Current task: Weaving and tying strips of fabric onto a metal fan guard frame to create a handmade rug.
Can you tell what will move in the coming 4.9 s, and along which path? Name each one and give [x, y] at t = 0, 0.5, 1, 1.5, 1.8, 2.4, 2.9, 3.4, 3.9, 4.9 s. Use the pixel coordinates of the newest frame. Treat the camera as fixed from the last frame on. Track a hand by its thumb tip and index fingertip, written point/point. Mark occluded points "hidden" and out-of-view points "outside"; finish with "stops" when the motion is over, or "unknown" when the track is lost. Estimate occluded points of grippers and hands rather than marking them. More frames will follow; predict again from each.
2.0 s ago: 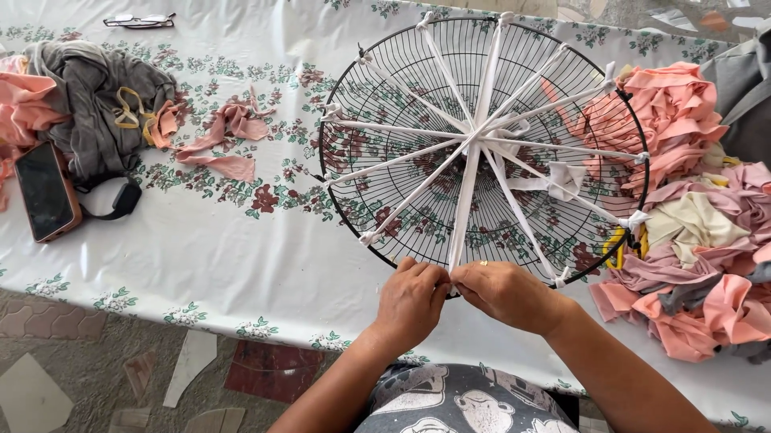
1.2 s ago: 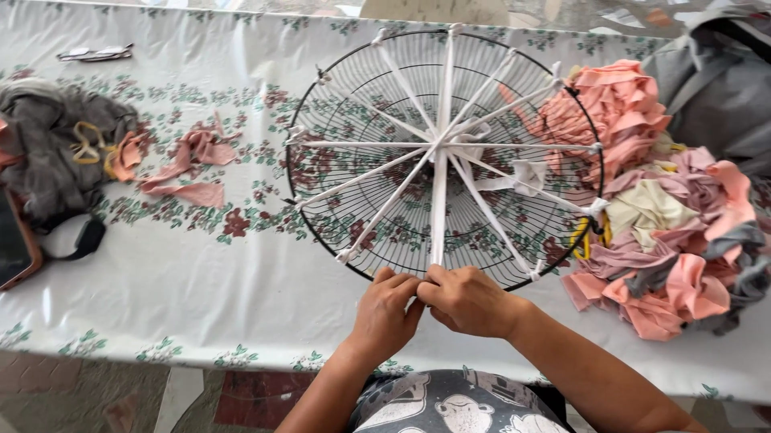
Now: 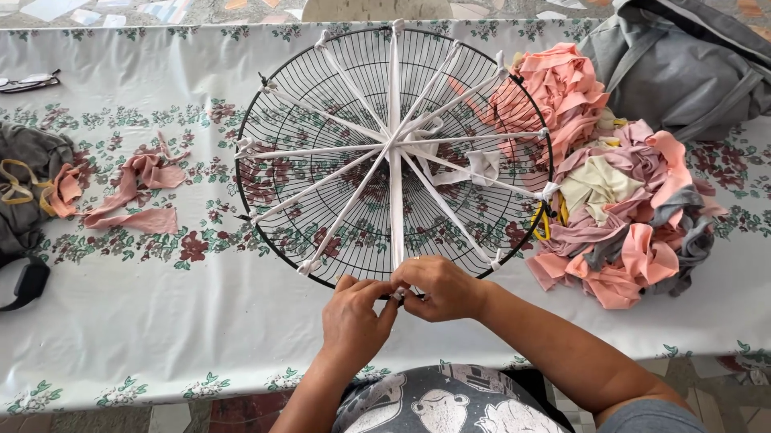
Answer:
left hand: [391, 300]/[393, 291] [391, 300]/[387, 299] [386, 299]/[384, 294] [387, 288]/[383, 287] [390, 291]/[379, 275] [382, 276]/[381, 268] [384, 280]/[382, 268] [389, 287]/[394, 276] [390, 298]/[398, 291] [386, 304]/[394, 294]
right hand: [406, 294]/[396, 289] [405, 290]/[395, 285] [399, 298]/[391, 284] [399, 299]/[393, 291] [393, 288]/[397, 288] [387, 313]/[394, 300] [389, 308]/[392, 302] [392, 300]/[400, 298] [413, 309]/[404, 285] [405, 307]/[406, 291]

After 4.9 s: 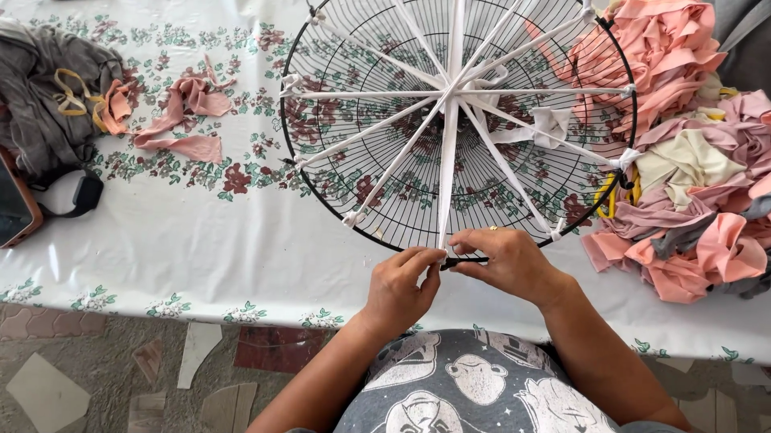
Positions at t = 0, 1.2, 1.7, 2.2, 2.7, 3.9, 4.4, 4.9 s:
round black wire fan guard: [458, 115] [462, 110] [465, 113] [463, 114] [461, 110] [465, 105] stops
left hand: [433, 262]/[445, 254] [443, 255]/[442, 245] [440, 255]/[448, 246] [443, 257]/[445, 248] [442, 257]/[441, 246] [440, 240]/[438, 236] [452, 225]/[440, 206] [435, 237]/[437, 239]
right hand: [453, 268]/[456, 251] [462, 263]/[460, 239] [465, 251]/[444, 203] [460, 251]/[449, 244] [452, 253]/[451, 251] [451, 245]/[449, 241] [458, 243]/[448, 246] [461, 219]/[458, 218]

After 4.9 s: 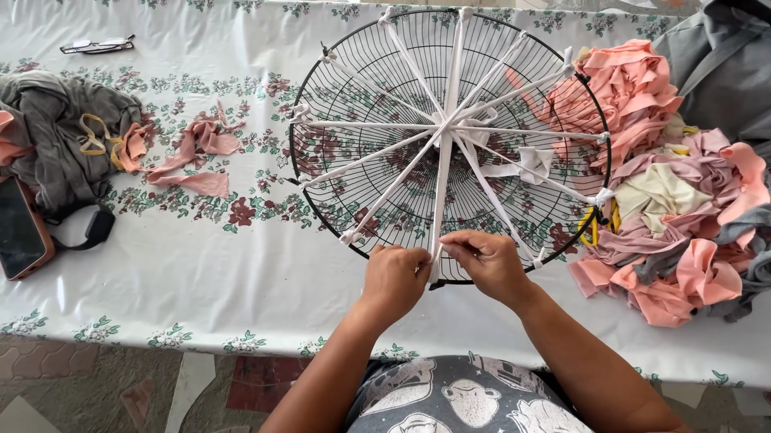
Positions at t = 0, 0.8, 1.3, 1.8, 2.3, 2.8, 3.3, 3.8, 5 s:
white fabric strip: [440, 198] [439, 199] [437, 198] [441, 200] [459, 203] [461, 206] [453, 207] [444, 209] [443, 211]
left hand: [424, 266]/[427, 268] [422, 259]/[422, 244] [418, 264]/[422, 264] [424, 262]/[424, 248] [435, 272]/[441, 271] [453, 301]/[438, 297] [429, 297]/[442, 291] [424, 290]/[442, 286] [443, 298]/[455, 299]
right hand: [448, 248]/[445, 247] [422, 238]/[420, 242] [424, 243]/[415, 244] [434, 260]/[417, 235] [441, 269]/[457, 277] [436, 288]/[461, 287] [444, 290]/[453, 291] [441, 278]/[431, 281] [460, 290]/[435, 274]

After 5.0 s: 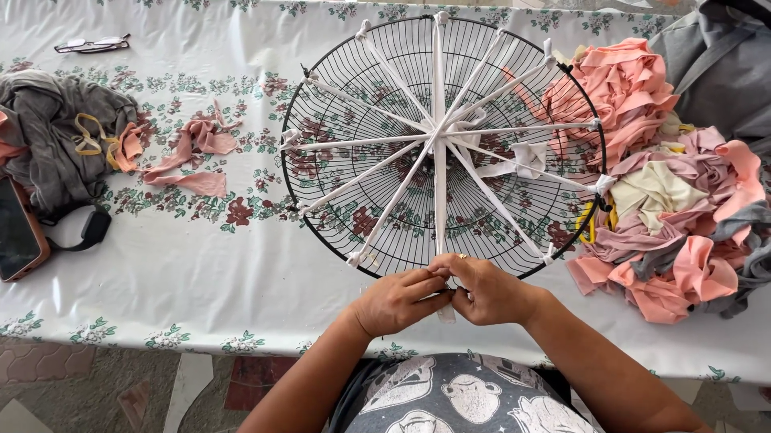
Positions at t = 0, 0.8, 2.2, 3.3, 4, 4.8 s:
white fabric strip: [441, 209] [448, 192] [434, 192] [442, 195] [442, 206] [441, 208]
left hand: [442, 295]/[454, 296] [451, 290]/[464, 289] [427, 251]/[419, 212] [430, 261]/[430, 261] [432, 277]/[427, 270] [429, 268]/[440, 245]
right hand: [459, 288]/[434, 272] [455, 275]/[434, 236] [434, 237]/[441, 249] [422, 231]/[432, 248] [433, 280]/[435, 256] [437, 288]/[437, 277]

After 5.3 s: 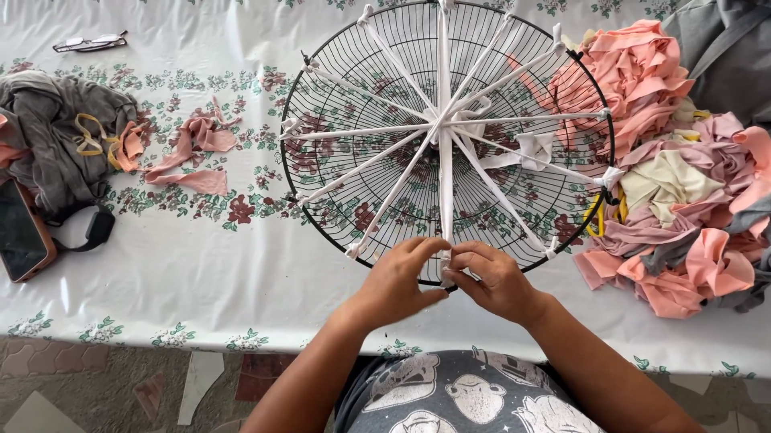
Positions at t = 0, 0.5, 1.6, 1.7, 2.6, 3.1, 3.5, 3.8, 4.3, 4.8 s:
round black wire fan guard: [447, 142] [445, 137] [447, 141] [448, 141] [441, 140] [441, 140] [440, 142] [442, 148] [443, 152] [454, 165]
white fabric strip: [530, 152] [530, 152] [532, 149] [533, 149] [464, 155] [486, 148] [485, 170] [479, 167] [474, 185] [481, 177]
left hand: [441, 294]/[452, 243] [438, 287]/[451, 257] [437, 303]/[448, 269] [432, 299]/[448, 270] [352, 187]/[370, 190] [417, 223]/[428, 207] [503, 256]/[521, 225] [522, 283]/[518, 254] [498, 294]/[493, 296] [492, 313]/[491, 318]
right hand: [446, 272]/[447, 271] [432, 303]/[436, 306] [486, 175]/[475, 175] [486, 173]/[484, 182] [591, 128]/[570, 117] [597, 119]/[594, 73] [500, 70]/[493, 65] [462, 56]/[465, 77] [455, 87]/[447, 100] [439, 89]/[438, 88]

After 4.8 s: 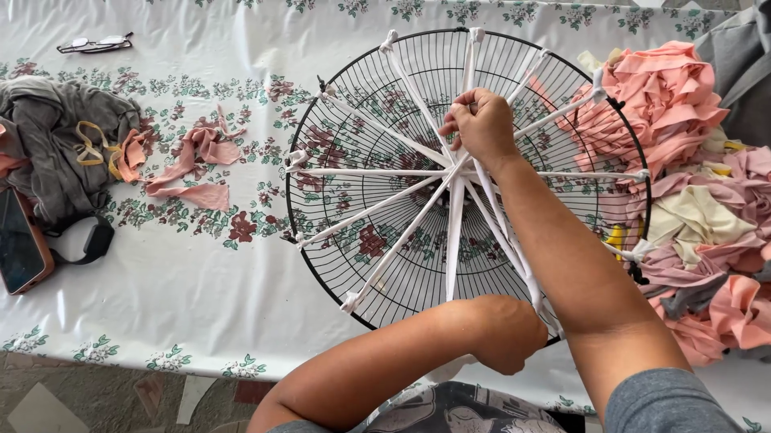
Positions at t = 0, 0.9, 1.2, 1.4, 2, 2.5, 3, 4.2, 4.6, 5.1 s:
round black wire fan guard: [467, 189] [480, 223] [480, 223] [480, 223] [480, 223] [480, 223] [483, 222] [467, 215] stops
white fabric strip: [499, 219] [459, 211] [459, 208] [459, 210] [457, 209] [455, 206] [457, 208] [449, 205] [445, 204] [442, 205]
left hand: [504, 352]/[503, 356] [449, 137]/[451, 144] [450, 146]/[449, 155] [448, 146]/[447, 156] [448, 144]/[450, 155] [441, 148]/[449, 156] [440, 148]/[447, 155] [430, 84]/[440, 86] [419, 81]/[428, 71] [438, 74]/[429, 79]
right hand: [454, 109]/[453, 108] [451, 82]/[455, 75] [448, 75]/[450, 74] [450, 83]/[452, 78] [450, 74]/[449, 72] [444, 76]/[449, 66] [448, 66]/[439, 64] [443, 66]/[434, 67] [432, 83]/[429, 78] [428, 62]/[423, 59]

